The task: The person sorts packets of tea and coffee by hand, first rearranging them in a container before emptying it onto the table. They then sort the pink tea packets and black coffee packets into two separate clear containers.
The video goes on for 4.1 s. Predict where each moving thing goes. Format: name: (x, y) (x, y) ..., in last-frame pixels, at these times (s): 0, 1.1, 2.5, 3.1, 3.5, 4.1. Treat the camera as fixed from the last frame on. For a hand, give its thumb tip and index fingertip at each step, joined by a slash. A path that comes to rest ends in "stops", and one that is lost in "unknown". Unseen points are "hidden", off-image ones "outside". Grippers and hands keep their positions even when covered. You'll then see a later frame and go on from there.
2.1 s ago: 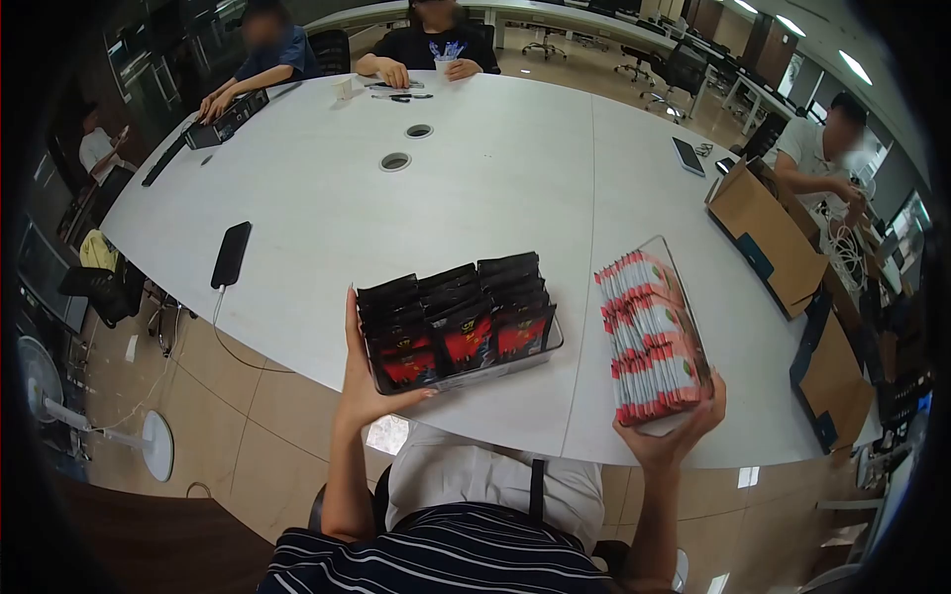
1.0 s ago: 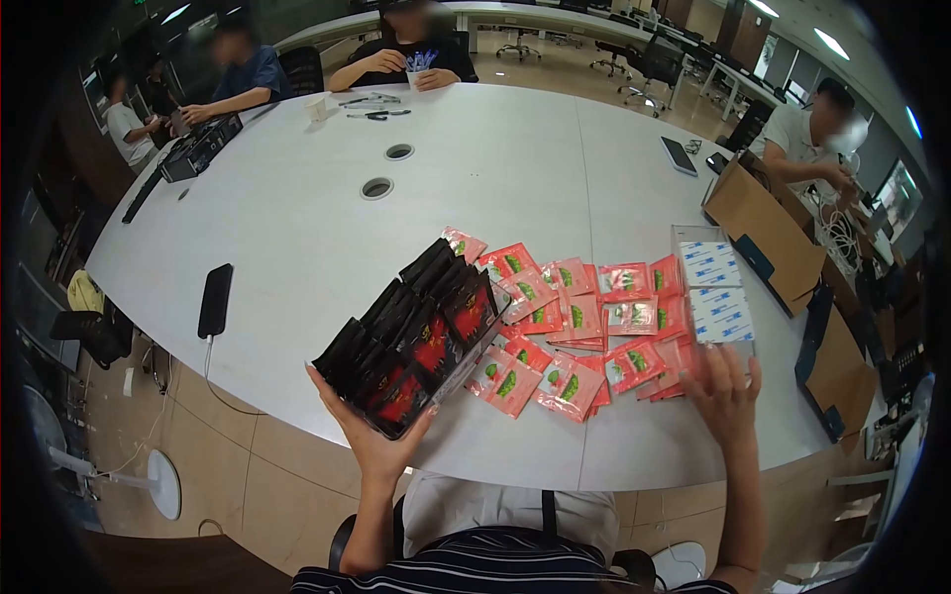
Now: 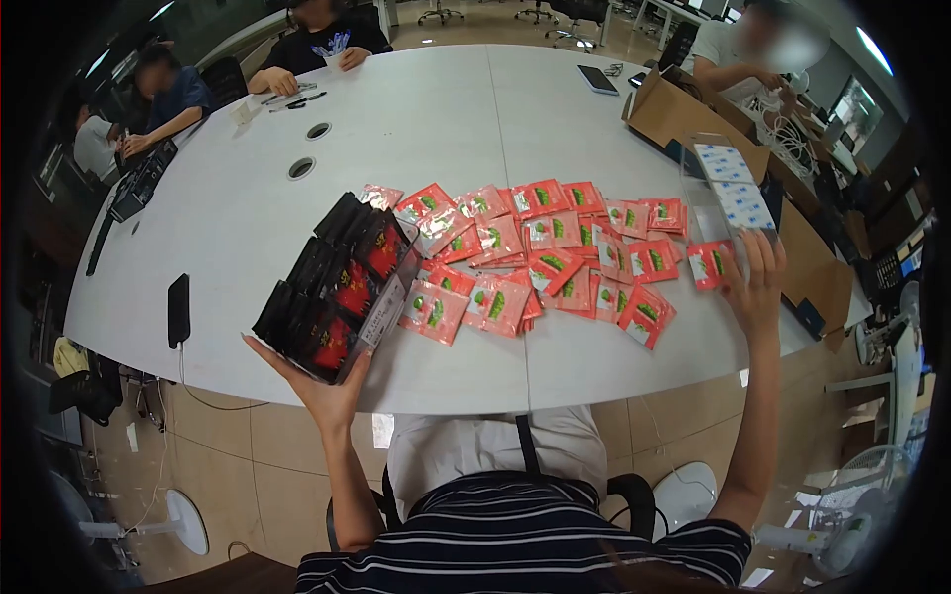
clear plastic container: (728, 200) (733, 264) (727, 261) (730, 256) (751, 275) (751, 291)
clear plastic container: (342, 297) (460, 222) (347, 135) (266, 282) (276, 288) (278, 298)
batch of black coffee packets: (334, 285) (469, 191) (521, 212) stops
left hand: (366, 350)/(249, 333) (479, 279)/(420, 204) (338, 201)/(396, 180) (285, 320)/(194, 337) (291, 329)/(206, 345) (350, 329)/(281, 312)
right hand: (732, 268)/(723, 248) (728, 295)/(792, 311) (714, 289)/(758, 279) (717, 297)/(735, 292) (739, 311)/(744, 319) (729, 323)/(740, 324)

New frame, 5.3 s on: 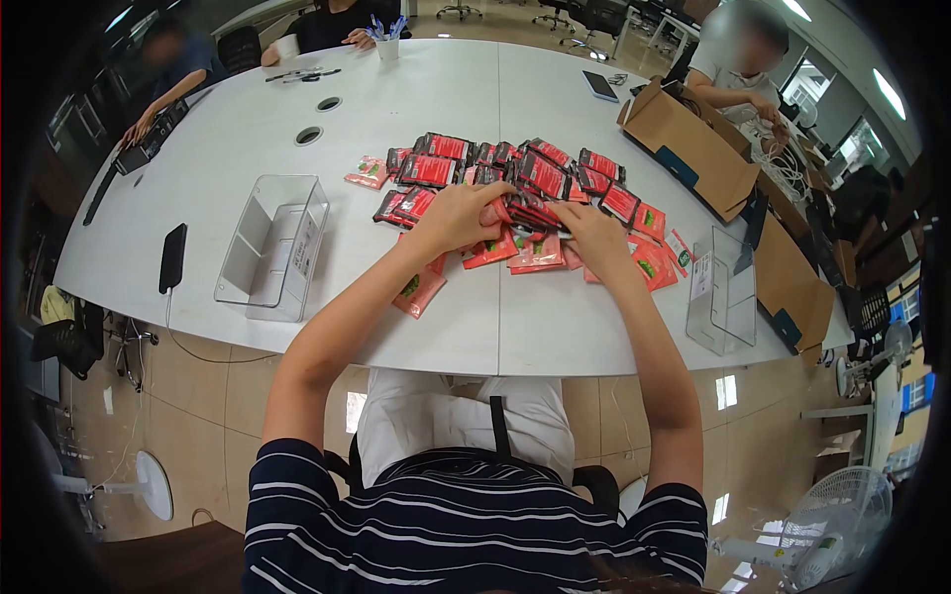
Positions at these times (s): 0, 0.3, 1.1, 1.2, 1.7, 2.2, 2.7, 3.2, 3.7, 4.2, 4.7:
batch of pink tea packets: (528, 248) (522, 244) (518, 230) (517, 228) (523, 231) (531, 230) (496, 216) (514, 223) stops
batch of black coffee packets: (508, 181) (498, 172) (478, 168) (477, 165) (479, 164) (471, 166) (479, 164) (511, 169) (510, 166) (473, 156) (489, 161)
left hand: (497, 230)/(511, 193) (479, 197)/(488, 161) (441, 181)/(410, 144) (464, 206)/(429, 153) (485, 259)/(462, 174) (471, 201)/(472, 164) (425, 153)/(388, 125) (428, 167)/(388, 131) (453, 196)/(416, 139) (454, 184)/(436, 145) (465, 192)/(439, 141)
right hand: (566, 239)/(551, 203) (567, 204)/(560, 173) (567, 158)/(577, 132) (552, 166)/(564, 132) (512, 198)/(500, 149) (512, 180)/(496, 153) (502, 125)/(507, 124) (544, 153)/(572, 130) (588, 180)/(602, 166) (551, 182)/(565, 156) (618, 218)/(634, 174)

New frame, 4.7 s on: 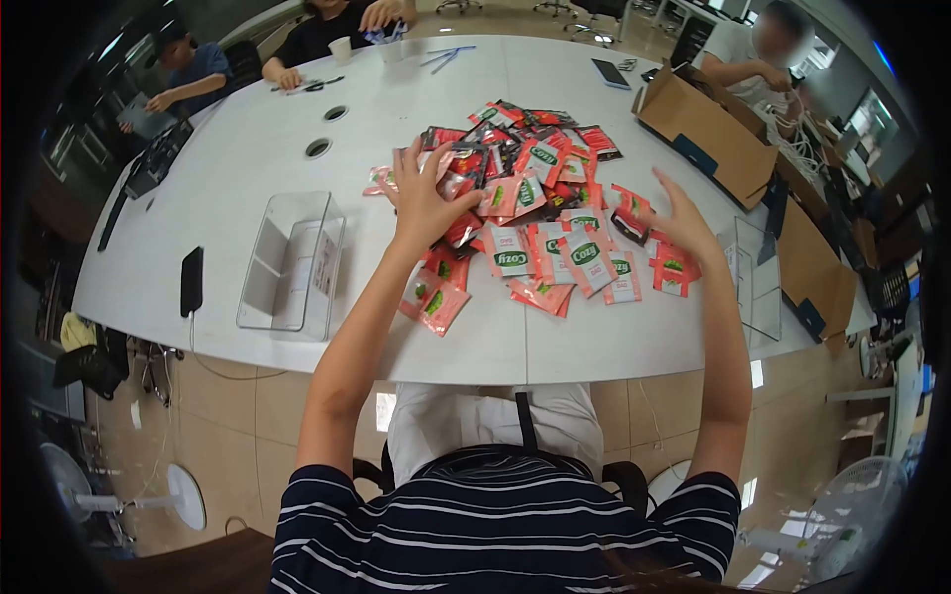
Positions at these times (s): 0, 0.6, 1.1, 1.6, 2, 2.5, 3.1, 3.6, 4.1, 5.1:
batch of pink tea packets: (535, 230) (534, 226) (533, 216) (507, 216) (504, 231) (513, 230) (509, 235) (500, 235) (515, 237) (516, 225)
batch of black coffee packets: (505, 163) (502, 165) (495, 162) (480, 157) (489, 168) (513, 166) (499, 166) (496, 168) (503, 172) (516, 172)
left hand: (483, 200)/(451, 149) (552, 275)/(564, 238) (410, 171)/(405, 133) (471, 230)/(436, 171) (424, 194)/(431, 168) (471, 214)/(465, 173) (494, 252)/(484, 182) (477, 224)/(469, 185) (388, 297)/(384, 286) unknown
right hand: (640, 216)/(653, 169) (591, 258)/(560, 222) (557, 149)/(541, 117) (488, 181)/(461, 140) (532, 144)/(498, 123) (588, 194)/(572, 157) (521, 222)/(516, 157) (530, 170)/(528, 158) (588, 125)/(584, 99) (554, 250)/(547, 205)

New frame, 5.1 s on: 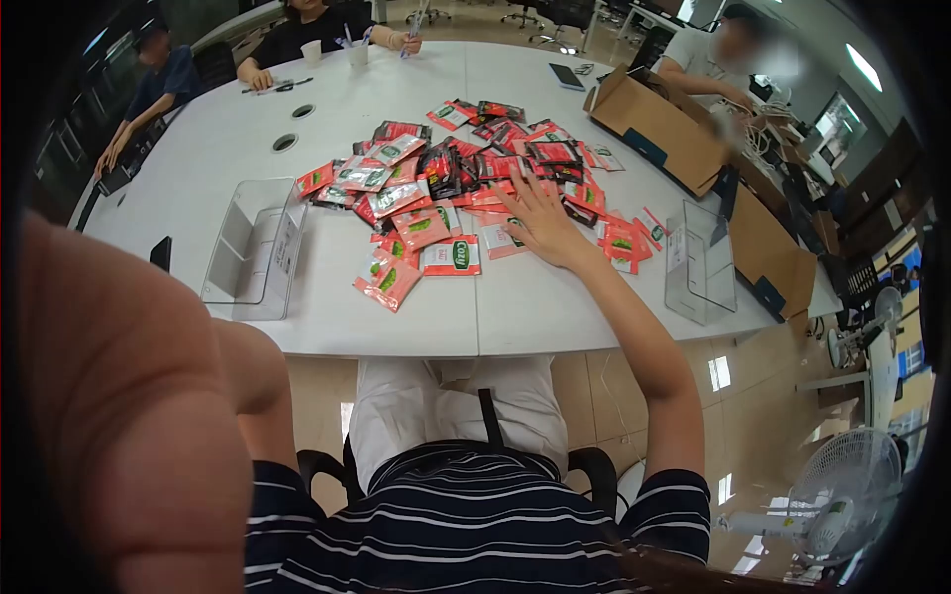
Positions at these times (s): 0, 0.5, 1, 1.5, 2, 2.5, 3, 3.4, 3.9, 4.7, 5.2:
clear plastic container: (700, 263) (701, 263) (707, 275) (618, 316) (586, 303) (583, 309) (563, 282) (552, 265) stops
clear plastic container: (256, 248) (256, 248) (256, 248) (251, 241) (309, 304) (393, 304) (397, 270) (388, 270) stops
pink Cozy tea packet: hidden hidden hidden hidden hidden hidden (549, 211) (549, 211) (549, 211) (555, 200) (519, 215)
right hand: (503, 229)/(495, 187) (668, 253)/(699, 241) (693, 303)/(702, 285) (641, 378)/(637, 359) (616, 360)/(604, 345) (612, 358)/(600, 345) (592, 329)/(576, 312) (604, 284)/(594, 268) (616, 246)/(627, 218) (557, 214)/(552, 188) (517, 230)/(523, 203)

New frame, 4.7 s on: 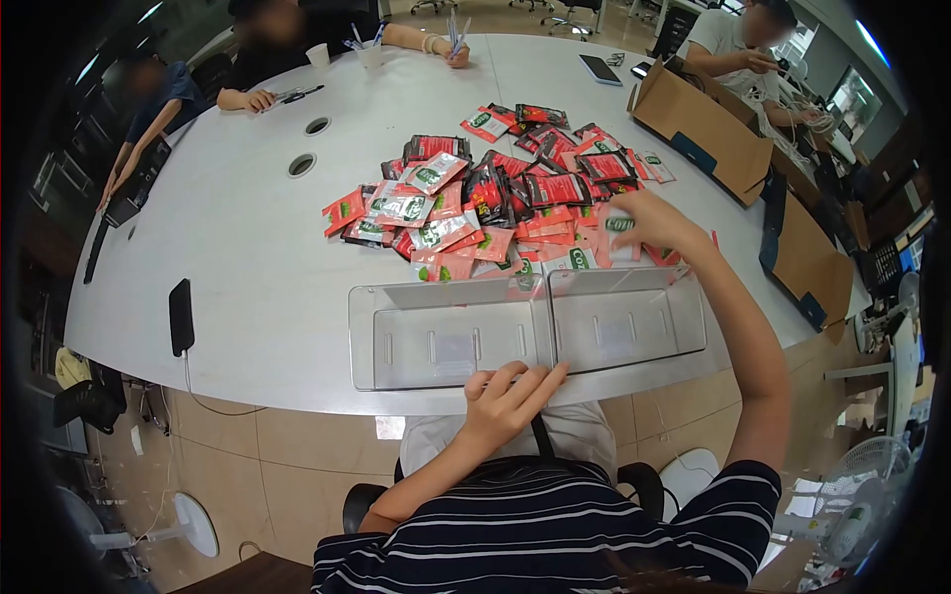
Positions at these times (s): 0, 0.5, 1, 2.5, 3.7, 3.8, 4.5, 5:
pink Cozy tea packet: (618, 232) (581, 249) (586, 241) (578, 296) (572, 288) stops
pink Cozy tea packet: hidden hidden hidden (474, 377) (632, 331) (665, 291) (618, 285) (619, 285)
pink Cozy tea packet: hidden hidden hidden (439, 388) (542, 376) (531, 366) (550, 352) (605, 371)
left hand: (553, 378)/(558, 364) (551, 380)/(556, 364) (550, 379)/(556, 363) (455, 403)/(454, 377) (562, 399)/(562, 378) (554, 394)/(557, 372) (556, 385)/(542, 347) (580, 388)/(610, 369)
right hand: (618, 244)/(611, 213) (577, 264)/(581, 231) (581, 256)/(583, 221) (585, 294)/(574, 254) (642, 336)/(653, 324) (675, 301)/(682, 287) (631, 291)/(632, 254) (663, 371)/(664, 367)

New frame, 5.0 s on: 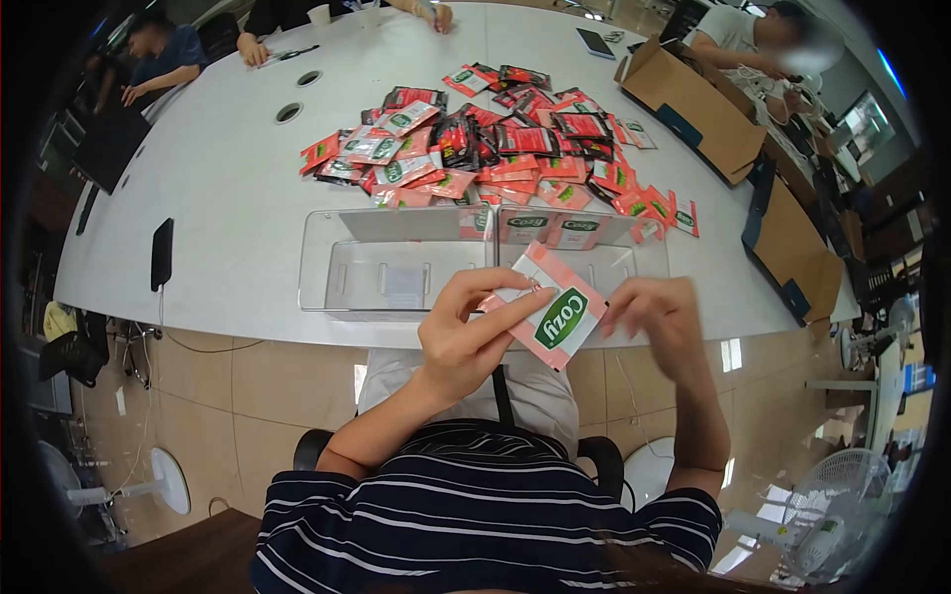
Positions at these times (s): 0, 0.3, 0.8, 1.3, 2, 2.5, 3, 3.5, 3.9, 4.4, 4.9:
pink Cozy tea packet: (547, 306) (634, 257) (626, 240) stops
small bunch of red-pink tea packets: (657, 209) (657, 209) (657, 209) (657, 209) (649, 203) (687, 206) (679, 209) (570, 336) (512, 320) (566, 341) (477, 331)
red-pink Cozy tea packet: hidden hidden hidden hidden hidden hidden hidden hidden (545, 306) (593, 353) (653, 227)
left hand: (515, 318)/(542, 294) (523, 321)/(544, 306) (516, 314)/(527, 298) (518, 314)/(526, 299) (515, 316)/(526, 299) (515, 321)/(524, 303) (519, 321)/(523, 300) (504, 371)/(543, 267) (460, 305)/(484, 264) (551, 339)/(561, 308) (475, 337)/(474, 304)
right hand: (607, 308)/(610, 305) (640, 267)/(651, 256) (641, 244)/(644, 209) (630, 240)/(629, 192) (646, 220)/(662, 189) (695, 213)/(693, 208) (686, 219)/(693, 205) (590, 369)/(587, 358) (522, 396)/(523, 373) (585, 343)/(596, 327) (681, 240)/(679, 226)

